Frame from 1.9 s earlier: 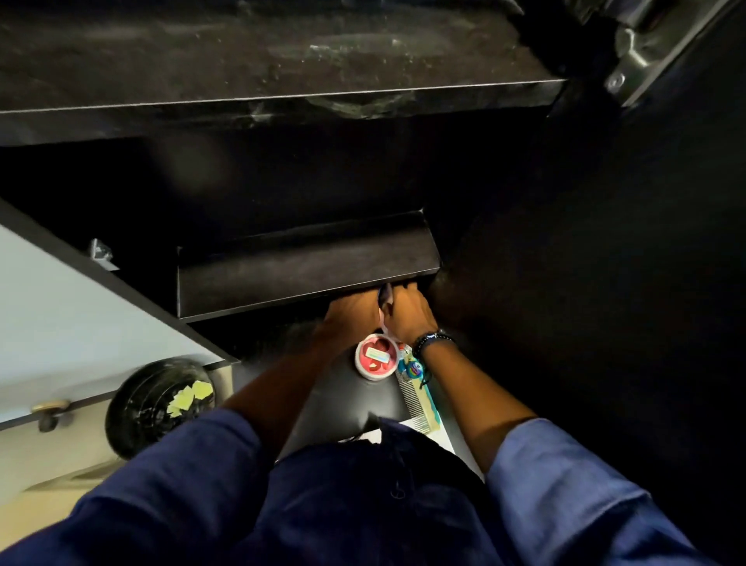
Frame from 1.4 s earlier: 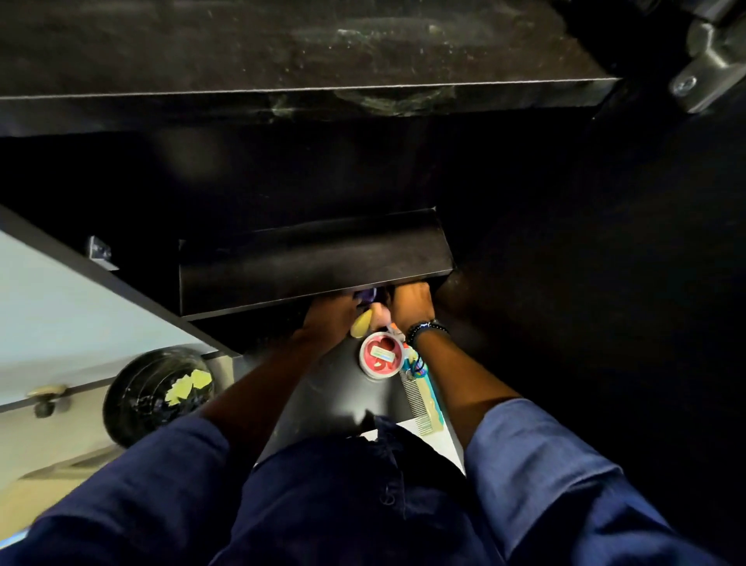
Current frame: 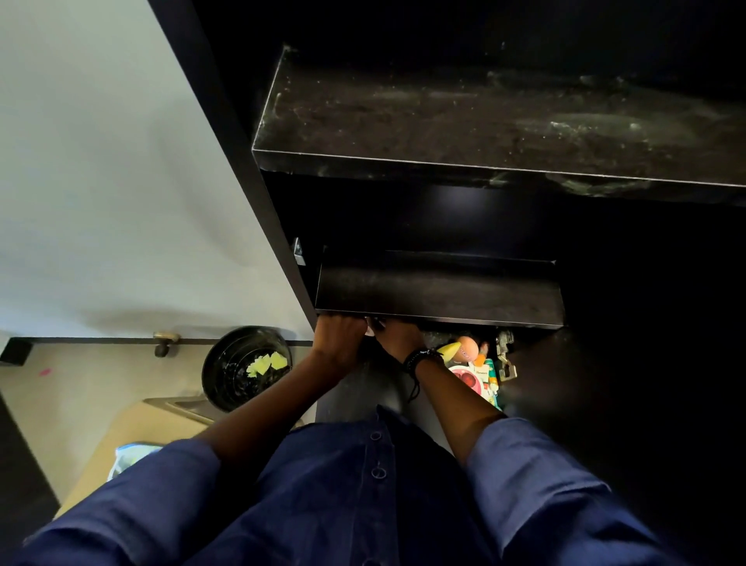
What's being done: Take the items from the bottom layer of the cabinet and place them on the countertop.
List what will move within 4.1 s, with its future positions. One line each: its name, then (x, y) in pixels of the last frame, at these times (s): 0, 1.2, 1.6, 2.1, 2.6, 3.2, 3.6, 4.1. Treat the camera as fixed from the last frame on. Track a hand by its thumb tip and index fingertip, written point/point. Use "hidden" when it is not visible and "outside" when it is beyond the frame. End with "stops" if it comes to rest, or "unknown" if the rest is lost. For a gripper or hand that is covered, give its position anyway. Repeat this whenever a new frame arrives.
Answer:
yellow makeup sponge: (449, 350) (445, 353) (370, 356) (347, 339) (346, 329) (341, 338) stops
peach makeup sponge: (466, 349) (460, 350) (404, 341) (364, 331) stops
round pink and white jar: (465, 380) (465, 380) (465, 380) (465, 380) (465, 380) (448, 392) (371, 395) (328, 379)
left hand: (348, 331)/(353, 322) (447, 350)/(438, 352) (366, 358)/(368, 354) (344, 353)/(342, 355) (352, 352)/(344, 331) (347, 393)/(347, 344) (321, 410)/(319, 373) (289, 412)/(285, 388)
right hand: (369, 319)/(377, 316) (475, 355)/(472, 350) (415, 339)/(413, 336) (375, 338)/(362, 328) (378, 344)/(364, 328) (455, 416)/(452, 365) (367, 417)/(380, 361) (323, 400)/(334, 354)

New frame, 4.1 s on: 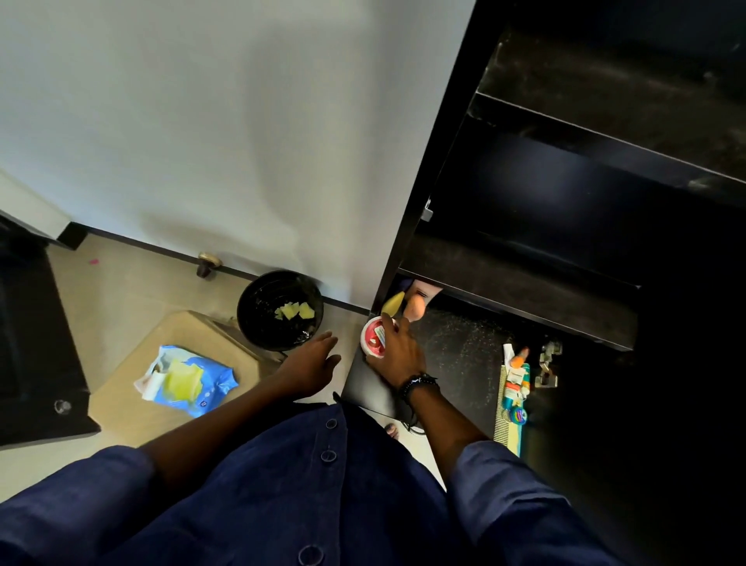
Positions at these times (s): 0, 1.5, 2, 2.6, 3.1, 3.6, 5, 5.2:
small jar with blue lid: (518, 414) hidden (464, 384) hidden hidden (388, 354) (382, 339) (385, 338)
green and orange keychain: (516, 389) (516, 389) (516, 389) (516, 389) (521, 373) (451, 349) (407, 351) (407, 353)
left hand: (338, 356)/(335, 335) (434, 379)/(430, 355) (461, 386)/(458, 391) (435, 374)/(430, 383) (418, 364)/(414, 367) (403, 355)/(397, 352) (385, 352)/(380, 321) (391, 359)/(388, 326)
right hand: (367, 356)/(385, 317) (521, 400)/(519, 379) (463, 388)/(481, 366) (504, 404)/(518, 387) (518, 399)/(519, 386) (463, 354)/(464, 345) (410, 371)/(411, 340) (454, 362)/(465, 345)

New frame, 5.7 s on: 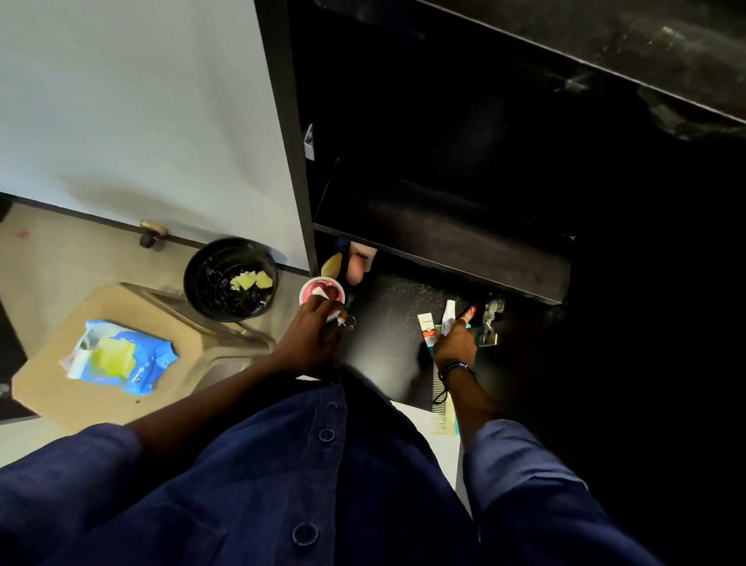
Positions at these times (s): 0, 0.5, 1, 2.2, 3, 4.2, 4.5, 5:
pair of small white ointment tubes: (437, 324) (422, 325) (410, 324) (362, 317) stops
small orange tube: (467, 314) (467, 314) (467, 314) (452, 295) (354, 303) stops
pair of yellow and teal combs: (445, 397) (445, 397) (445, 397) (445, 397) (445, 397) (436, 371) (437, 366) (379, 363)
left hand: (335, 335)/(338, 305) (332, 345)/(333, 321) (327, 354)/(329, 328) (314, 349)/(311, 321) (313, 353)/(309, 325) (312, 372)/(312, 351) (305, 369)/(306, 349) (308, 364)/(303, 348)
right hand: (442, 338)/(465, 321) (431, 332)/(434, 332) (400, 336)/(420, 330) (424, 315)/(436, 307) (342, 322)/(344, 325) (430, 383)/(451, 386) (418, 377)/(449, 385) (370, 383)/(374, 373)

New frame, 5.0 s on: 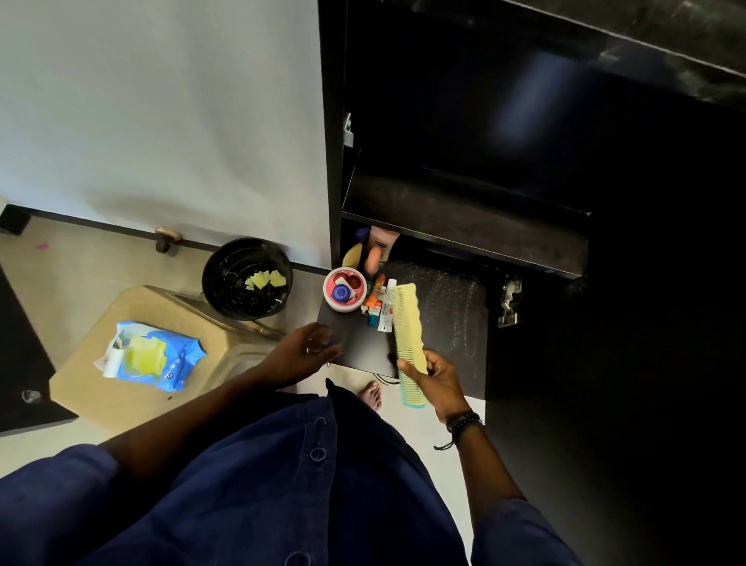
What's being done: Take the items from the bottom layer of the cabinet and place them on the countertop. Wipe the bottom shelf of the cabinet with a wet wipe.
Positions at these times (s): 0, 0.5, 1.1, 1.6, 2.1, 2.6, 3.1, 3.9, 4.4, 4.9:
pair of yellow and teal combs: (409, 343) (324, 348) (345, 327) (355, 334) stops
yellow wet wipe: hidden hidden hidden hidden (127, 350) (125, 350) (122, 352) (96, 325) (248, 312) (362, 329)
left hand: (339, 348)/(332, 334) (300, 326)/(298, 325) (303, 322)/(310, 306) (238, 336)/(229, 319) (149, 377)/(147, 369) (146, 372)/(146, 359) (131, 384)/(138, 363) (122, 347)/(118, 339) (253, 331)/(238, 312) (334, 323)/(336, 301)
right hand: (398, 365)/(401, 356) (359, 364)/(358, 361) (372, 359)/(379, 342) (267, 345)/(275, 310) (186, 363)/(179, 325) (197, 373)/(198, 331) (184, 368)/(192, 327) (153, 351)/(158, 316) (256, 321)/(264, 298) (370, 330)/(370, 317)

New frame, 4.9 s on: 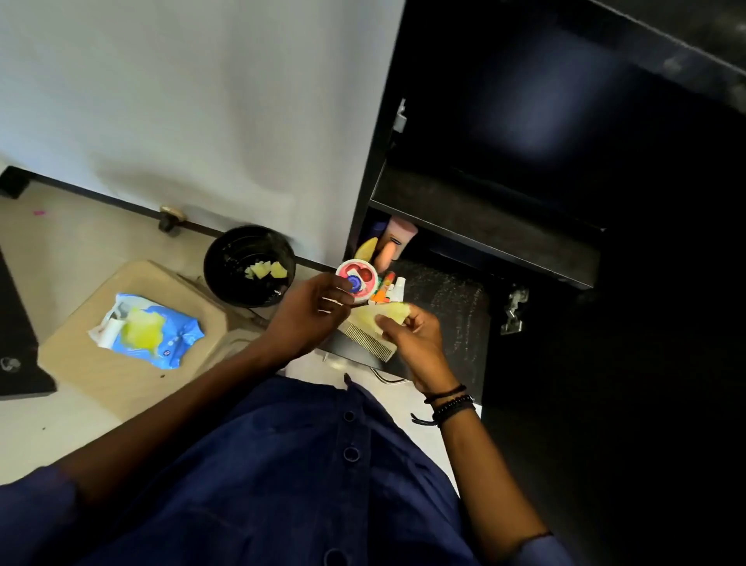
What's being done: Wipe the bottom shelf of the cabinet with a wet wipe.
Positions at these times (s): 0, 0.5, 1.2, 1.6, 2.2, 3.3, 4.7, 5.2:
yellow wet wipe: (380, 317) (452, 341) (439, 336) (454, 294) (451, 325) (486, 284) (436, 333) (430, 332)
left hand: (352, 309)/(355, 287) (416, 288)/(454, 241) (407, 294)/(454, 231) (409, 288)/(455, 230) (408, 297)/(456, 230) (408, 288)/(456, 227) (399, 279)/(456, 229) (396, 294)/(454, 229)
right hand: (384, 321)/(385, 309) (458, 359)/(454, 340) (457, 351)/(444, 343) (469, 306)/(462, 303) (441, 349)/(439, 318) (470, 308)/(489, 284) (432, 368)/(426, 343) (422, 366)/(421, 343)

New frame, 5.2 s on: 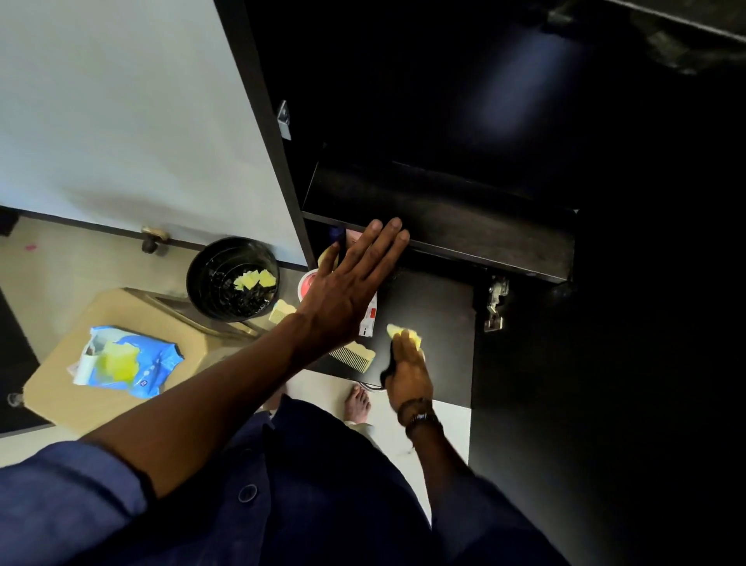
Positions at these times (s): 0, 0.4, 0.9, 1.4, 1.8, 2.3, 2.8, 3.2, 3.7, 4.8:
yellow wet wipe: (404, 337) (439, 348) (442, 355) (459, 371) (466, 300) (464, 338) (406, 262) (430, 284) (397, 330) (463, 330)
right hand: (401, 374)/(400, 348) (418, 368)/(423, 355) (423, 376)/(437, 355) (442, 398)/(457, 368) (432, 325)/(464, 308) (437, 372)/(459, 349) (394, 292)/(397, 266) (414, 309)/(422, 284) (390, 366)/(388, 335) (436, 353)/(461, 328)

